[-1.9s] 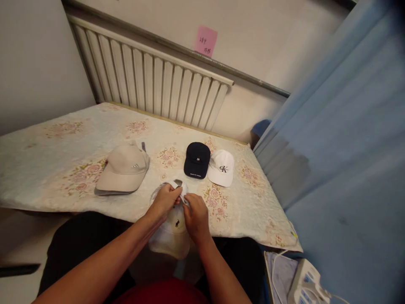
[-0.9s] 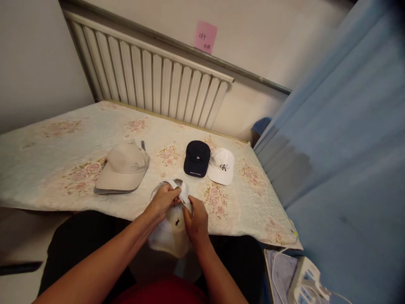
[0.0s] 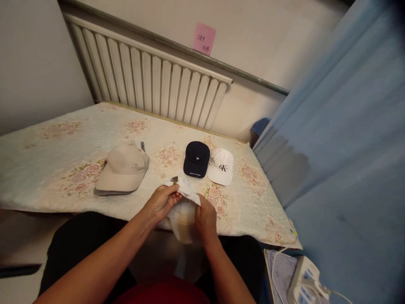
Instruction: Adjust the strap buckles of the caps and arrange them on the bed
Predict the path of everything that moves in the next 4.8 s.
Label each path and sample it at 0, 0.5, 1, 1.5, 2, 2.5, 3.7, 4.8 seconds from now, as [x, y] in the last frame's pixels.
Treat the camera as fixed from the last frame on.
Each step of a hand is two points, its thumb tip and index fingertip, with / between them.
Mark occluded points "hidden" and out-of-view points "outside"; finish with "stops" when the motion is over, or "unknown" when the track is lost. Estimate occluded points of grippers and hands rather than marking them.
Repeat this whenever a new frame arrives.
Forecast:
white baseball cap with polo logo: [184, 208] [188, 199] [188, 197] [187, 197] [188, 198] [185, 199] stops
left hand: [181, 186]/[179, 187] [176, 192]/[172, 193] [173, 195]/[172, 195] [178, 208]/[176, 213] [174, 203]/[173, 202] [174, 201]/[169, 205] stops
right hand: [200, 205]/[193, 195] [202, 194]/[201, 185] [186, 188]/[184, 193] [184, 190]/[185, 195] [181, 194]/[182, 198] [181, 198]/[182, 196] [181, 200]/[182, 196] [178, 204]/[178, 196]

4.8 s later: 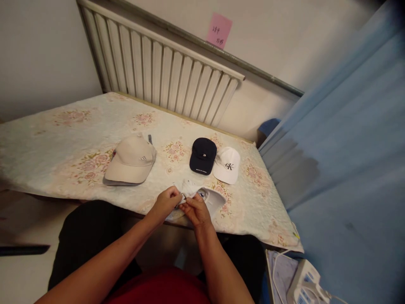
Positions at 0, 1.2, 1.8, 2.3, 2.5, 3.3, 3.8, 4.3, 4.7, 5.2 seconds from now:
white baseball cap with polo logo: [195, 197] [194, 196] [194, 197] [193, 197] [193, 197] [190, 185] [198, 174] [204, 173] stops
left hand: [183, 196]/[178, 200] [182, 197]/[177, 198] [179, 199]/[176, 201] [177, 197]/[175, 200] [177, 197]/[175, 201] [177, 176]/[184, 171] [194, 174]/[196, 165] [179, 172]/[185, 163] [187, 178]/[191, 167] [189, 174]/[193, 165]
right hand: [187, 199]/[187, 191] [186, 201]/[185, 192] [183, 202]/[183, 193] [180, 202]/[180, 197] [181, 196]/[183, 199] [196, 179]/[197, 176] [214, 179]/[207, 172] [219, 185]/[219, 178] [224, 184]/[223, 175] [223, 188]/[223, 178]

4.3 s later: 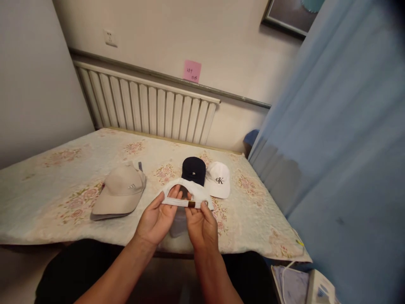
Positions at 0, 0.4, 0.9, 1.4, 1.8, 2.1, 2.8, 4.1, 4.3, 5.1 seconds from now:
left hand: [164, 194]/[171, 185] [172, 199]/[176, 188] [172, 195]/[178, 186] [167, 199]/[174, 188] [167, 199]/[175, 189] [164, 198]/[172, 188] [176, 193]/[180, 183] [176, 196]/[178, 185] [172, 195]/[176, 185] [164, 194]/[171, 184]
right hand: [201, 201]/[201, 194] [206, 199]/[205, 190] [205, 203]/[205, 193] [206, 208]/[207, 198] [201, 206]/[200, 194] [202, 204]/[202, 194] [203, 199]/[203, 189] [208, 194]/[201, 188] [207, 196]/[203, 188] [204, 196]/[201, 189]

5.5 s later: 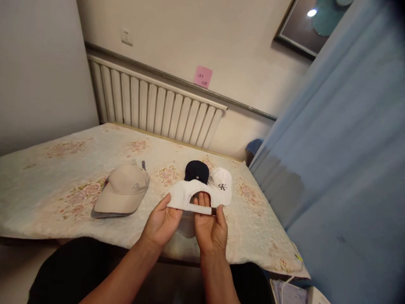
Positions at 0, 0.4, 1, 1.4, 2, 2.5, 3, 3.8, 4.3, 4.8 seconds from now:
white baseball cap with polo logo: [193, 194] [195, 200] [192, 201] [188, 202] [188, 205] [191, 203] [192, 207] [191, 214] [188, 216] [176, 209]
left hand: [170, 193]/[178, 184] [188, 199]/[193, 190] [179, 197]/[185, 188] [174, 196]/[180, 188] [185, 203]/[187, 192] [184, 208]/[183, 188] [170, 210]/[185, 191] [169, 205]/[183, 199] [171, 209]/[184, 207] [167, 195]/[181, 198]
right hand: [220, 202]/[213, 193] [204, 201]/[204, 192] [216, 204]/[215, 192] [209, 205]/[209, 193] [202, 209]/[207, 198] [207, 208]/[209, 197] [208, 209]/[208, 198] [212, 211]/[202, 205] [207, 209]/[192, 205] [191, 201]/[183, 198]

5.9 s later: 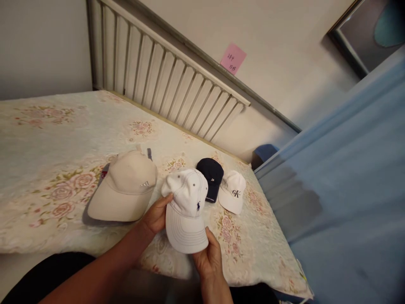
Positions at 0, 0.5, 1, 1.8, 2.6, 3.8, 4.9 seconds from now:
white baseball cap with polo logo: [185, 206] [184, 207] [183, 205] [190, 203] [198, 211] [200, 205] [198, 199]
left hand: [176, 196]/[183, 187] [178, 198]/[186, 190] [174, 194]/[181, 186] [160, 186]/[172, 180] [169, 190]/[177, 188] [183, 208]/[189, 201] [178, 197]/[181, 192]
right hand: [203, 225]/[199, 219] [203, 228]/[198, 218] [200, 230]/[197, 222] [213, 227]/[209, 222] [220, 228]/[215, 223] [222, 225]/[218, 217] [221, 224]/[223, 216]

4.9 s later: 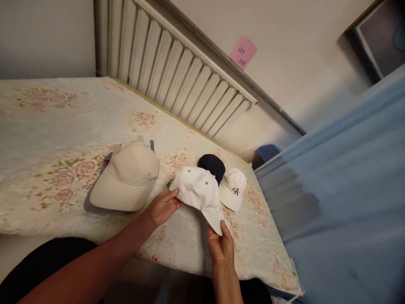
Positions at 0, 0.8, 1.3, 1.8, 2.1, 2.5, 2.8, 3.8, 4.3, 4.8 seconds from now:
white baseball cap with polo logo: [199, 193] [201, 195] [203, 197] [206, 196] [207, 199] [208, 203] [206, 205] [210, 218] [211, 234] [209, 244]
left hand: [180, 190]/[184, 185] [177, 189]/[180, 185] [184, 196]/[186, 191] [181, 192]/[184, 188] [179, 191]/[185, 187] [178, 191]/[184, 190] [177, 191]/[182, 192] [184, 198]/[191, 203] [185, 204]/[193, 204] [187, 212]/[193, 215]
right hand: [221, 220]/[223, 212] [222, 220]/[224, 212] [213, 213]/[214, 204] [216, 212]/[218, 204] [222, 214]/[222, 206] [227, 216]/[226, 206] [224, 219]/[222, 208] [236, 229]/[232, 223] [245, 230]/[238, 224] [248, 229]/[240, 224]

